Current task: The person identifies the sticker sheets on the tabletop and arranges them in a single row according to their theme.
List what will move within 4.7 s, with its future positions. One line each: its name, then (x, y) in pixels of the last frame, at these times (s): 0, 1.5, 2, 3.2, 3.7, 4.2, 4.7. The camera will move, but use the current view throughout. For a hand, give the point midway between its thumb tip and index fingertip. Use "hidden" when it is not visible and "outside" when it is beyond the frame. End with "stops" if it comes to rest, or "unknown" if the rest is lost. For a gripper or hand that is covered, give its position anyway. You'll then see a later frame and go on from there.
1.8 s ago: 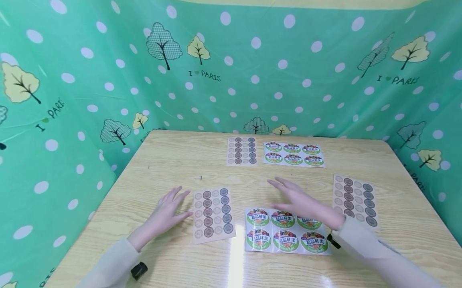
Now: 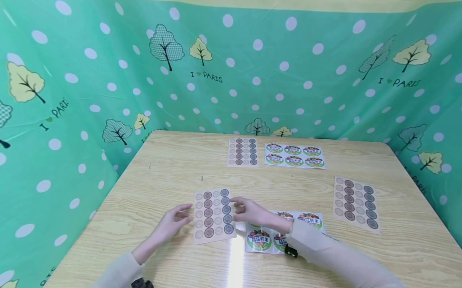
brown sheet of round stickers: (214, 214) (211, 215) (210, 216) (195, 201) (187, 196) (181, 190) (179, 187)
left hand: (188, 213) (186, 211) (185, 211) (173, 197) (165, 191) (159, 186) (156, 183)
right hand: (228, 211) (228, 207) (229, 206) (211, 195) (202, 191) (196, 185) (193, 181)

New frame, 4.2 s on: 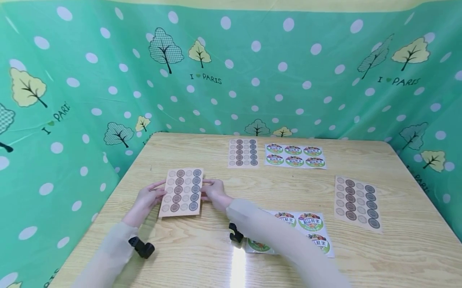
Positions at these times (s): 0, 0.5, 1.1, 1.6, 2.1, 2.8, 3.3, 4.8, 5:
brown sheet of round stickers: (182, 191) (179, 188) (172, 188) stops
left hand: (160, 187) (157, 184) (151, 185) (149, 186) (149, 186) (149, 187) (149, 184) (189, 165) (196, 164)
right hand: (197, 187) (193, 183) (186, 186) (182, 187) (182, 188) (182, 188) (181, 188) (226, 173) (233, 170)

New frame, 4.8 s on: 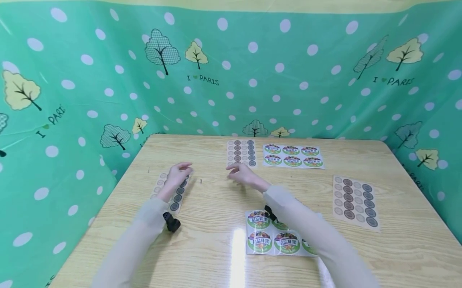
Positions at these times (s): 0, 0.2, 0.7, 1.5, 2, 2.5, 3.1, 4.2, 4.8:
left hand: (187, 167) (193, 165) (208, 161) (223, 155) stops
right hand: (224, 174) (231, 171) (243, 163) (249, 157) stops

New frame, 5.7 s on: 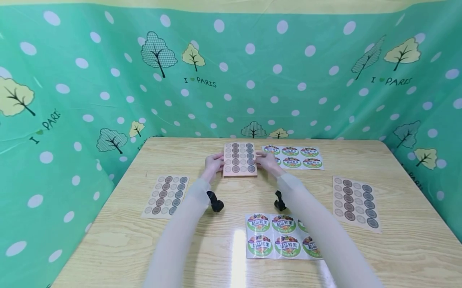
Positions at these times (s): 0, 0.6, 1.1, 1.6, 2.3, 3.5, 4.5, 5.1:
brown sheet of round stickers: (240, 159) (239, 165) (230, 174) (220, 184) (208, 194) (202, 196) stops
left hand: (221, 158) (220, 163) (210, 172) (199, 183) (187, 194) (182, 197) stops
right hand: (253, 157) (254, 163) (246, 173) (236, 183) (223, 192) (217, 194) stops

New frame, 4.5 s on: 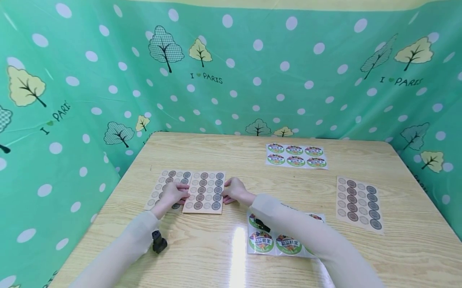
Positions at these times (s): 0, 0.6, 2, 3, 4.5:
left hand: (185, 193) (184, 192) (212, 181) (255, 179) (316, 185)
right hand: (220, 192) (218, 192) (248, 190) (297, 187) (365, 195)

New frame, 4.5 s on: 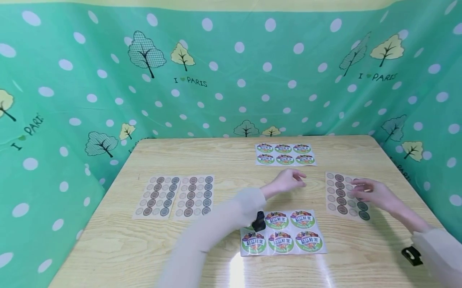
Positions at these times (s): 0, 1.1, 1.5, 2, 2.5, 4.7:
left hand: (305, 183) (326, 186) (328, 187) stops
right hand: (352, 189) (365, 187) (363, 188) (363, 192) (363, 195) (361, 196)

